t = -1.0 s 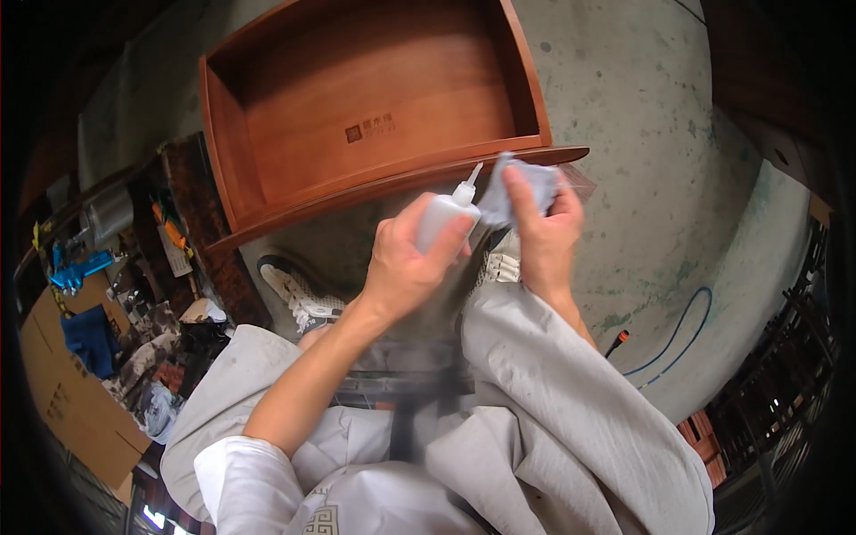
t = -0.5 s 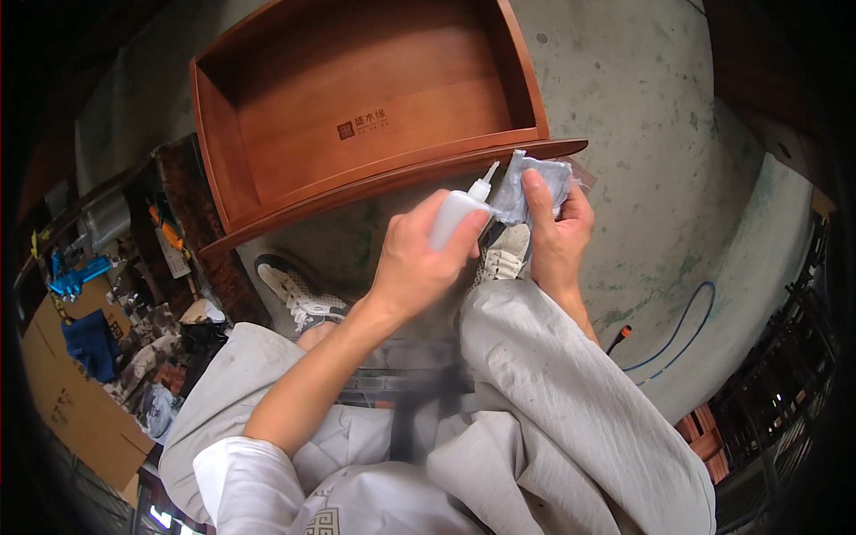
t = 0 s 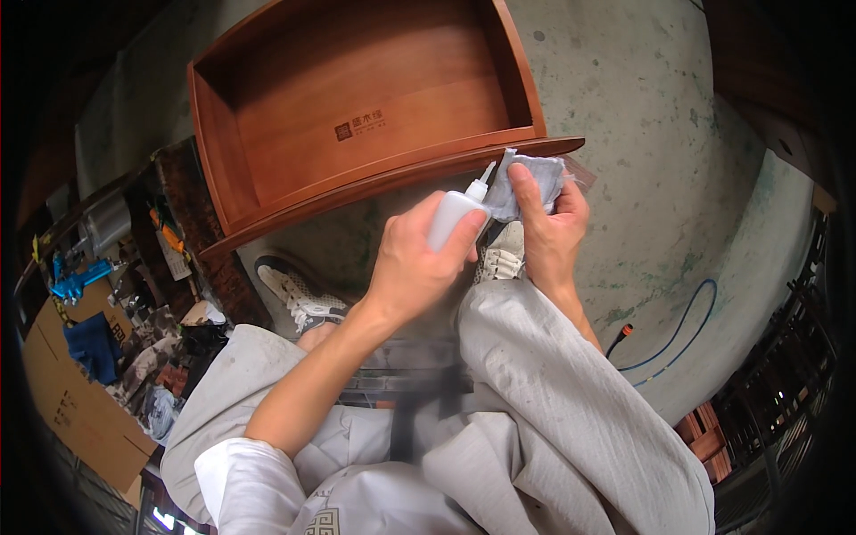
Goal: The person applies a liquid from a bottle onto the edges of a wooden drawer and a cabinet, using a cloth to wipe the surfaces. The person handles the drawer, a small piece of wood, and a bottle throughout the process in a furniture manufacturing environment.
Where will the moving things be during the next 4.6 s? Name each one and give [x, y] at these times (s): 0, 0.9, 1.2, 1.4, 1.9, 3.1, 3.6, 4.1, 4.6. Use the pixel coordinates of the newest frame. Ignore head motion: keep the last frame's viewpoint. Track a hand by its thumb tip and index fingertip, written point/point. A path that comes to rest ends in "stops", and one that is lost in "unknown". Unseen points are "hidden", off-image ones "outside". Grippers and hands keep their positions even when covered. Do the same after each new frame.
white plastic glue bottle: [457, 218] [465, 221] [441, 219] [436, 216] [455, 217] [464, 217] [427, 209] [424, 210] [319, 132]
light blue-grey cloth: [524, 185] [533, 183] [527, 181] [521, 181] [539, 188] [533, 185] [503, 189] [502, 208] [547, 234]
left hand: [479, 216]/[471, 224] [486, 219]/[479, 228] [463, 218]/[455, 224] [459, 211]/[451, 218] [479, 216]/[470, 225] [486, 217]/[477, 226] [452, 203]/[448, 211] [451, 207]/[442, 212] [336, 110]/[344, 116]
right hand: [518, 167]/[518, 178] [526, 164]/[523, 175] [518, 160]/[514, 171] [512, 159]/[510, 167] [550, 170]/[541, 175] [532, 167]/[529, 178] [498, 162]/[501, 173] [496, 191]/[505, 194] [569, 184]/[580, 168]

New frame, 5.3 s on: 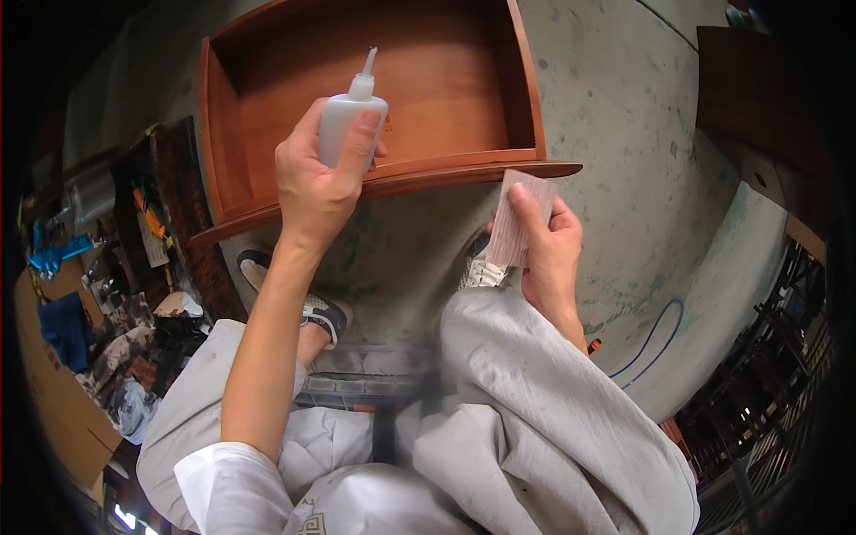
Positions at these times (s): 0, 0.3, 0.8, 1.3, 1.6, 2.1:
white plastic glue bottle: [353, 128] [354, 125] [357, 125] [359, 125] [369, 146] [463, 247]
reddish-brown sandpaper piece: [519, 218] [511, 205] [520, 206] [526, 207] [582, 215] [557, 200]
left hand: [378, 110]/[374, 120] [382, 108]/[376, 115] [385, 109]/[377, 117] [387, 109]/[378, 117] [398, 136]/[387, 134] [477, 256]/[474, 241]
right hand: [518, 190]/[511, 192] [519, 171]/[510, 181] [525, 174]/[516, 178] [524, 176]/[519, 184] [597, 198]/[595, 195] [534, 244]/[547, 230]

